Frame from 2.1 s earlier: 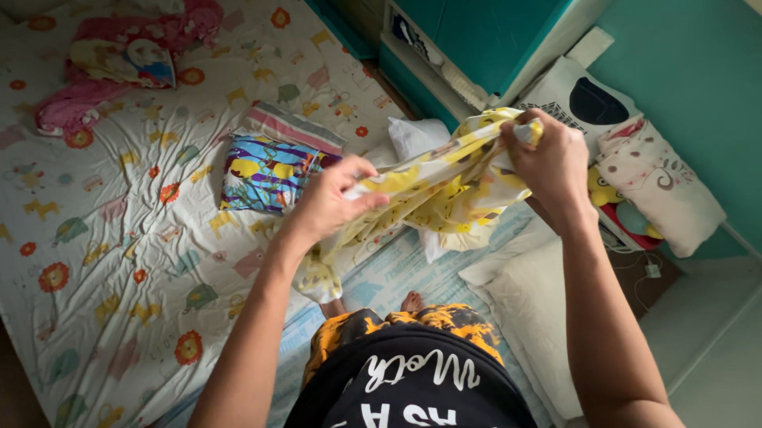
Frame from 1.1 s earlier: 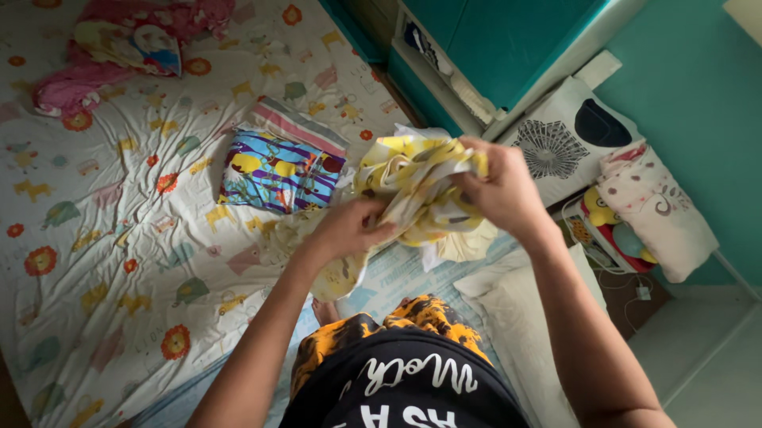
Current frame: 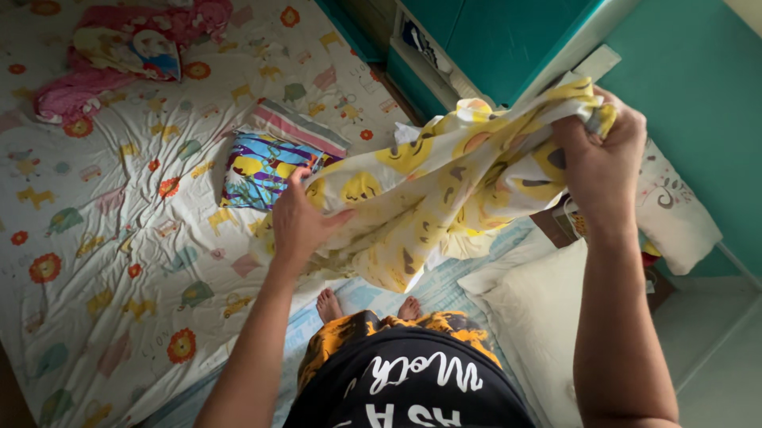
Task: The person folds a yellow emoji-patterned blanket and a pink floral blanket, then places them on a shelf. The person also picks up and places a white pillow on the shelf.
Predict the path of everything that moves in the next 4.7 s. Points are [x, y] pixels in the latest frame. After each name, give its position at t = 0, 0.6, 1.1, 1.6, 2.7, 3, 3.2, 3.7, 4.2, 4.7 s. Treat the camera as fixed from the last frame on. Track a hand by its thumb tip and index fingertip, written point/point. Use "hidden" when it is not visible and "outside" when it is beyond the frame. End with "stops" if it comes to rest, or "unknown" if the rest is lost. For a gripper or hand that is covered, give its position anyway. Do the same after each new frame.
yellow emoji-patterned blanket: [435, 190] [403, 181] [401, 180] [448, 180] [368, 193] [380, 205] [388, 209] [382, 203] [392, 221] [390, 221]
left hand: [346, 210]/[304, 176] [296, 249]/[294, 243] [364, 219]/[364, 215] [325, 210]/[323, 200] [155, 121]/[169, 119] [257, 145]/[257, 147] [337, 197]/[343, 194] [381, 223]/[384, 226] [366, 210]/[374, 212] [360, 213]/[372, 213]
right hand: [562, 108]/[551, 104] [493, 86]/[494, 87] [447, 118]/[440, 124] [562, 106]/[551, 114] [580, 110]/[583, 112] [517, 144]/[539, 122] [459, 176]/[463, 170] [394, 236]/[401, 221] [404, 250]/[414, 236] [425, 224]/[416, 218]

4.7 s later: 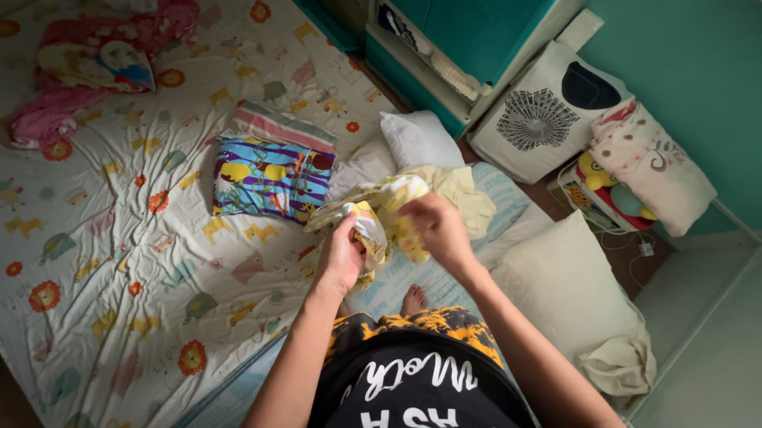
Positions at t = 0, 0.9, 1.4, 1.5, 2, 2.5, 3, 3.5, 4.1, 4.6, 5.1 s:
yellow emoji-patterned blanket: [381, 220] [397, 225] [386, 231] [384, 226] [406, 220] [471, 215] [483, 201] [431, 210] [473, 212] [447, 195] [454, 206]
left hand: [351, 215]/[364, 213] [351, 244]/[355, 201] [379, 235]/[376, 198] [387, 230]/[378, 200] [424, 244]/[419, 232] [435, 230]/[422, 206] [292, 181]/[276, 166] [281, 194]/[263, 183] [302, 254]/[294, 243] [240, 185]/[210, 147] [426, 252]/[407, 206]
right hand: [416, 219]/[406, 214] [440, 187]/[440, 200] [401, 221]/[394, 218] [389, 245]/[393, 222] [447, 235]/[432, 228] [562, 175]/[558, 168] [745, 137]/[734, 139] [632, 181]/[612, 177] [622, 158]/[646, 116] [648, 163]/[650, 136] [527, 175]/[519, 144]

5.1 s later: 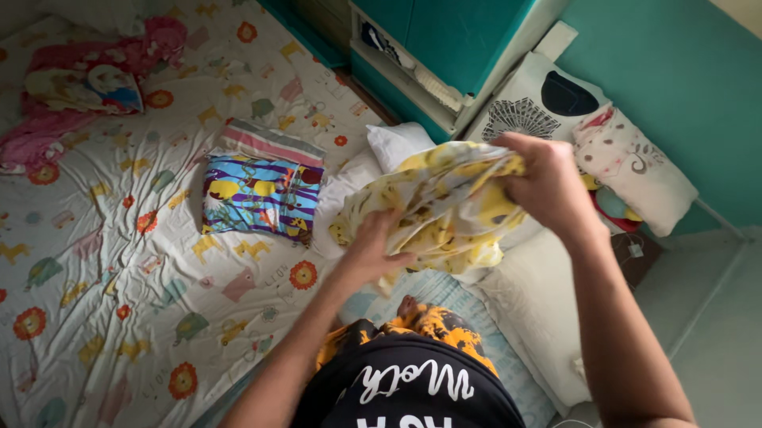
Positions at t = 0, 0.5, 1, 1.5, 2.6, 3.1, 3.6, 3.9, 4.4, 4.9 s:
yellow emoji-patterned blanket: [435, 208] [443, 199] [426, 206] [405, 165] [402, 182] [407, 192] [445, 185] [479, 156] [388, 221] [420, 169]
left hand: [412, 255]/[392, 211] [334, 216]/[335, 189] [256, 196]/[270, 192] [347, 99]/[375, 102] [345, 114]/[353, 94] [368, 144]/[374, 134] [332, 148]/[387, 163] [352, 180]/[393, 195] [259, 144]/[305, 140] [279, 134]/[311, 125]
right hand: [501, 174]/[491, 144] [540, 163]/[530, 132] [581, 172]/[582, 160] [490, 112]/[486, 88] [459, 142]/[459, 100] [450, 149]/[426, 159] [497, 87]/[453, 103] [509, 111]/[491, 107] [518, 172]/[494, 171] [573, 107]/[541, 111]

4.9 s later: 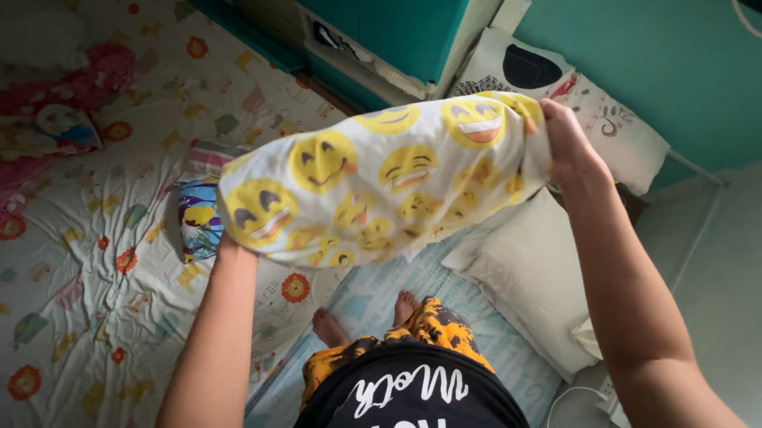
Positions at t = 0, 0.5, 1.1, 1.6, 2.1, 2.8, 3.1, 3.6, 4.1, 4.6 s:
yellow emoji-patterned blanket: [387, 178] [355, 195] [399, 178] [491, 187] [428, 195] [595, 209] [673, 202] [678, 146] [620, 104] [622, 97]
left hand: [241, 163]/[275, 149] [245, 146]/[263, 132] [461, 234]/[459, 201] [456, 298]/[471, 296] [397, 198]/[405, 183] [566, 166]/[591, 172] [644, 191]/[660, 199] [654, 102]/[662, 122] [594, 90]/[576, 83] [562, 141]/[552, 132]
right hand: [525, 98]/[496, 105] [504, 176]/[501, 152] [477, 150]/[443, 163] [554, 137]/[532, 131] [444, 182]/[423, 182] [711, 295]/[640, 294] [719, 258]/[664, 232] [670, 185]/[651, 176] [602, 142]/[593, 152] [591, 167]/[585, 166]

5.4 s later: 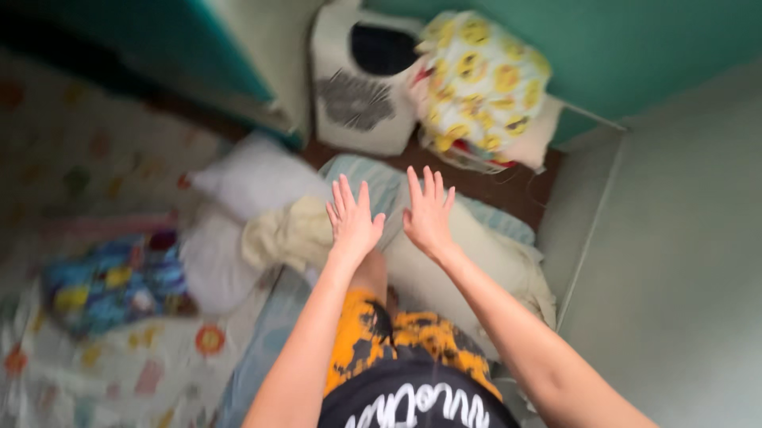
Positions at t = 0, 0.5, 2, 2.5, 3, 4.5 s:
left hand: [381, 219]/[361, 183] [241, 387]/[205, 376] outside outside outside outside
right hand: [408, 213]/[413, 170] [271, 377]/[244, 338] outside outside outside outside

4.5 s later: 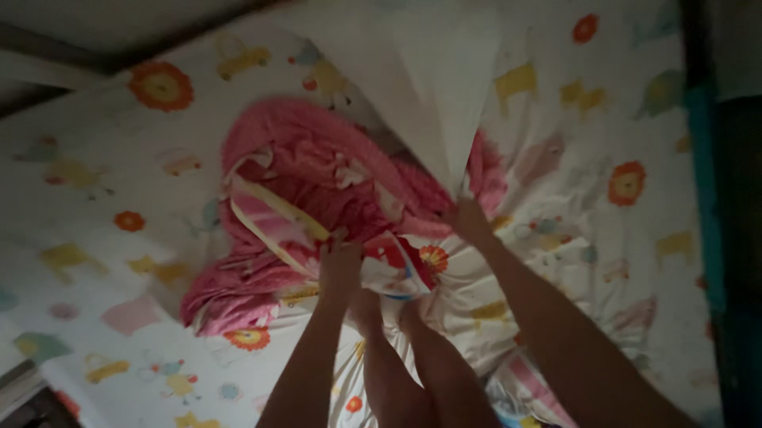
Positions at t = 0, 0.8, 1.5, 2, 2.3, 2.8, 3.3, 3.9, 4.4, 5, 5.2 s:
pink floral blanket: [316, 184] [332, 281] outside hidden hidden hidden outside hidden hidden hidden outside
white pillow: [417, 83] [464, 351] hidden hidden hidden hidden hidden hidden hidden hidden hidden
yellow and red cartoon cloth: [333, 250] [356, 368] outside hidden outside hidden hidden hidden hidden hidden hidden
left hand: [356, 262]/[356, 250] [347, 392]/[372, 322] outside outside unknown
right hand: [441, 216]/[453, 212] [452, 386]/[450, 390] outside unknown

